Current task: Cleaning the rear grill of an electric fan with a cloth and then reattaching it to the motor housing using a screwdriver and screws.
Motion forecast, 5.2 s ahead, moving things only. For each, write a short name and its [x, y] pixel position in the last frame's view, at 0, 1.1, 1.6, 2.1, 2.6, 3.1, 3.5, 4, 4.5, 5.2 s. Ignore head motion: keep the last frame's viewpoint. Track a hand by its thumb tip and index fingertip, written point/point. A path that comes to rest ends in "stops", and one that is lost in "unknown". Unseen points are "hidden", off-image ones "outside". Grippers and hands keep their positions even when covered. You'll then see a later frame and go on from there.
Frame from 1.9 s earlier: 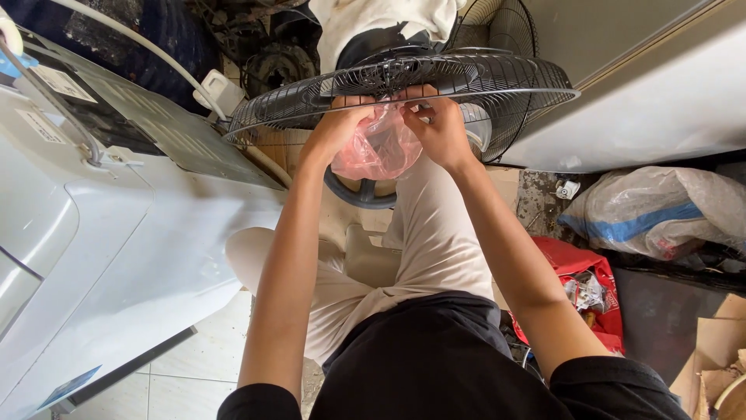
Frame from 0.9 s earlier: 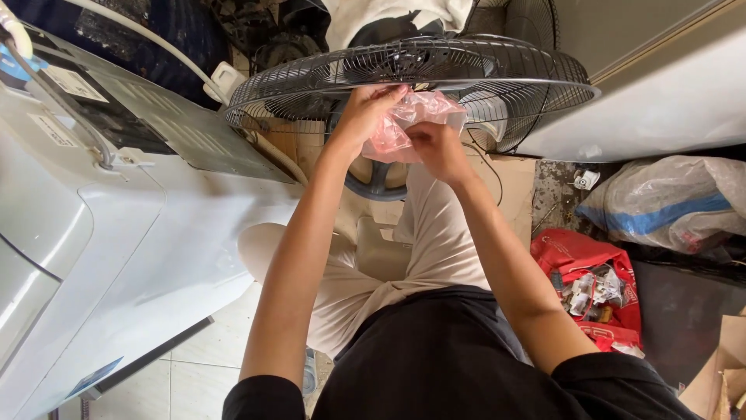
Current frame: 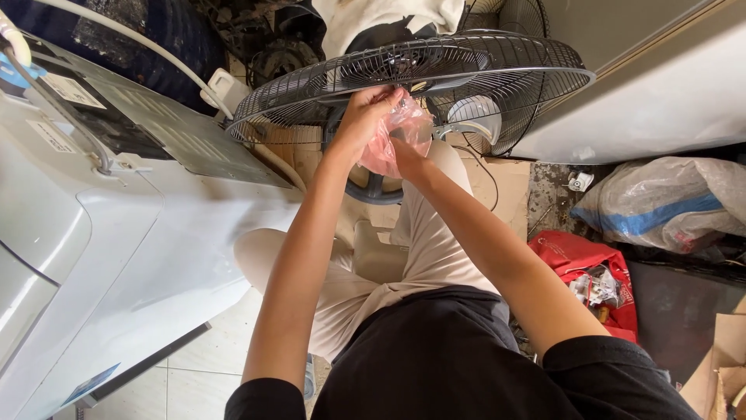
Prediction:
pink plastic bag: [394, 134] [410, 135] [408, 137] [410, 137] [408, 135] [411, 133] [412, 128] [413, 135] [406, 143] [416, 135]
left hand: [404, 93]/[406, 95] [408, 90]/[410, 95] [407, 89]/[414, 95] [408, 90]/[416, 97] [407, 90]/[415, 96] [407, 90]/[415, 96] [406, 91]/[414, 95] [404, 91]/[415, 92] [394, 91]/[403, 97] [390, 97]/[394, 108]
right hand: [385, 140]/[377, 138] [426, 131]/[414, 133] [449, 144]/[432, 129] [448, 146]/[429, 129] [443, 142]/[431, 127] [445, 137]/[433, 130] [452, 128]/[459, 144] [438, 130]/[441, 142] [418, 180]/[439, 161] [436, 148]/[470, 148]

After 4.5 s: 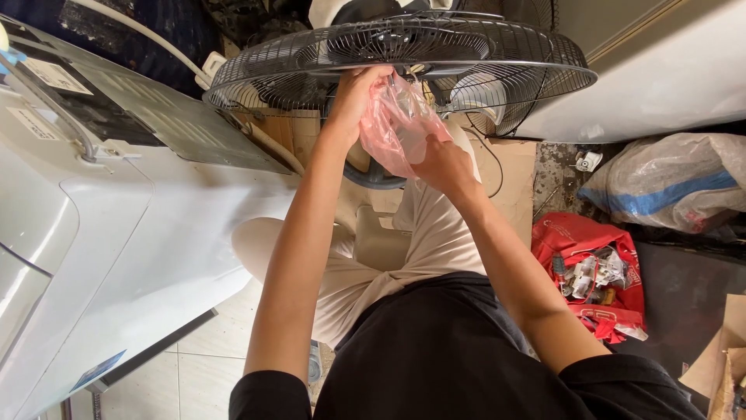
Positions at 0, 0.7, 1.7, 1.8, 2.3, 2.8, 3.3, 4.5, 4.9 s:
black wire fan grill: [396, 54] [390, 49] [395, 55] [395, 60] [391, 65] [381, 61] [380, 48] [375, 48] [375, 67]
pink plastic bag: [399, 126] [409, 118] [480, 142] [474, 148] [425, 179] [409, 162] [408, 141] [380, 162] [380, 162]
left hand: [383, 70]/[393, 77] [380, 77]/[384, 89] [389, 73]/[404, 86] [389, 76]/[409, 82] [388, 69]/[397, 91] [389, 66]/[391, 88] [380, 59]/[392, 83] [360, 84]/[360, 60] [304, 159]/[278, 158]
right hand: [412, 164]/[433, 144] [430, 131]/[466, 130] [535, 143]/[529, 157] [519, 151]/[516, 162] [444, 190]/[447, 192] [421, 167]/[423, 164] [436, 144]/[432, 144] [392, 48]/[391, 76] [396, 49]/[402, 87]

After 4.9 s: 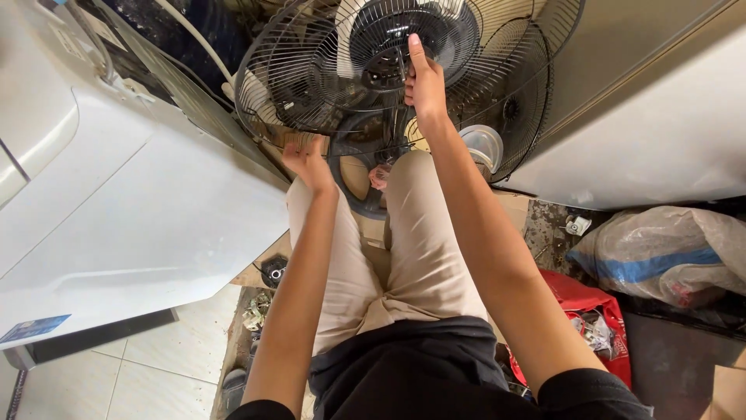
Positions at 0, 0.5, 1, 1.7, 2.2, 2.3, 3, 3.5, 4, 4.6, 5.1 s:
black wire fan grill: [396, 52] [392, 73] [390, 66] [397, 41] [392, 32] [387, 29] [388, 32] [388, 36] [389, 31] [382, 40] [397, 36]
left hand: [320, 138]/[297, 136] [272, 134]/[249, 123] [243, 91]/[252, 88] [247, 45]/[253, 47] [239, 39]/[245, 42] [232, 39]/[241, 39] [199, 15]/[204, 20] [220, 6]/[224, 6] outside [192, 42]/[200, 48] [230, 29]/[236, 35]
right hand: [416, 38]/[417, 75] [408, 53]/[409, 88] [413, 44]/[413, 81] [426, 29]/[414, 61] [430, 16]/[416, 47] [425, 11]/[414, 44] [426, 45]/[441, 77] [430, 52]/[444, 79] [436, 42]/[445, 72] [411, 40]/[427, 71] [440, 41]/[450, 75]

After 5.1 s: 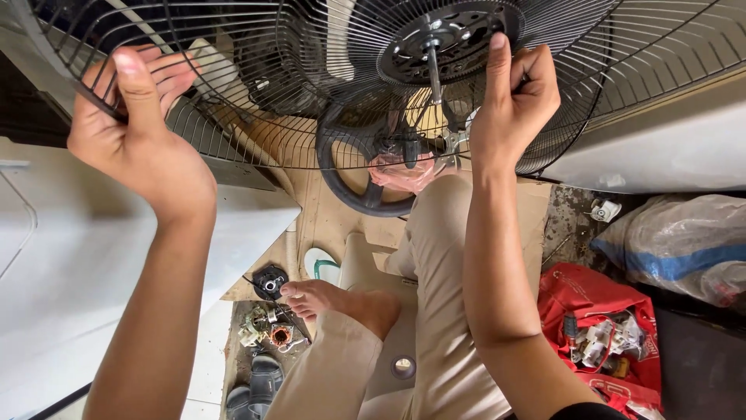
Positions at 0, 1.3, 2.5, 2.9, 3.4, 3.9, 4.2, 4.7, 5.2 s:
black wire fan grill: [438, 44] [426, 49] [423, 42] [421, 40] [430, 43] [431, 49] [437, 43] [437, 36] [437, 33]
left hand: [125, 58]/[143, 55] [221, 139]/[241, 132] [218, 139]/[240, 133] [219, 139]/[237, 136] [232, 143]/[246, 150] [352, 204]/[349, 200] [407, 69]/[360, 31] [420, 10]/outside [425, 3]/outside
right hand: [501, 37]/[510, 90] [458, 31]/[488, 78] [463, 23]/[501, 76] [465, 17]/[503, 75] [467, 19]/[501, 78] [465, 25]/[491, 85] [469, 18]/[494, 79] [473, 10]/[502, 75] [474, 8]/[502, 75]

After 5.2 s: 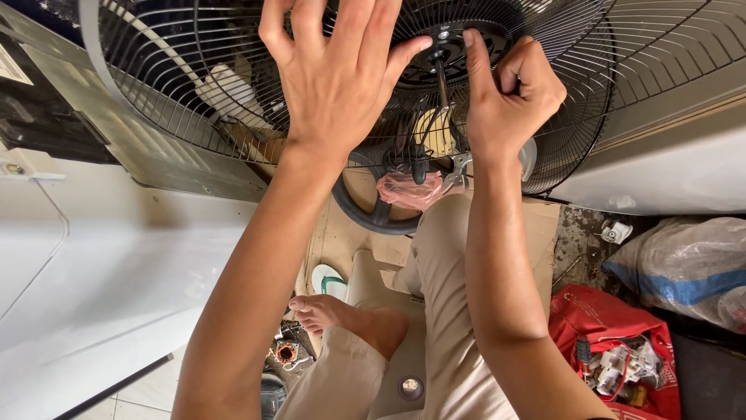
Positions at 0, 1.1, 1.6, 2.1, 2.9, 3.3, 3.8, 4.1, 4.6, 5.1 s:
small silver screws: hidden [480, 60] [470, 63] [478, 56] [452, 42] [448, 37] [450, 32] [448, 32] [461, 109] [462, 117]
left hand: [432, 27]/outside [435, 22]/outside [437, 24]/outside [437, 23]/outside [430, 20]/outside [430, 20]/outside [434, 18]/outside [438, 18]/outside [414, 19]/outside [423, 22]/outside
right hand: [477, 31]/[505, 91] [475, 67]/[465, 50] [472, 71]/[473, 50] [475, 67]/[486, 55] [456, 51]/[463, 41] [455, 47]/[460, 37] [455, 44]/[460, 32] [454, 44]/[458, 34] [496, 70]/[482, 72] [487, 86]/[481, 87]

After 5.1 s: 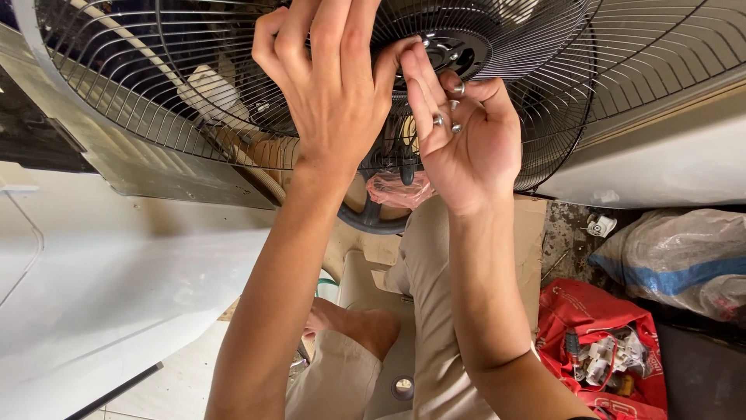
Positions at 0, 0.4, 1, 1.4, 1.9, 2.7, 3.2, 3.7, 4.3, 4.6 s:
small silver screws: [449, 118] [451, 123] [457, 133] [455, 127] [465, 127] [463, 122] [468, 127] [463, 122] [441, 71] hidden
left hand: [407, 23]/outside [413, 25]/outside [409, 27]/outside [407, 30]/outside [415, 27]/outside stops
right hand: [472, 86]/[466, 87] [472, 104]/[451, 73] [462, 120]/[447, 60] [448, 123]/[443, 58] [493, 98]/[448, 63] [489, 82]/[452, 68] [474, 100]/[459, 69] [467, 95]/[443, 66] [447, 79]/[443, 59] [439, 77]/[441, 75]

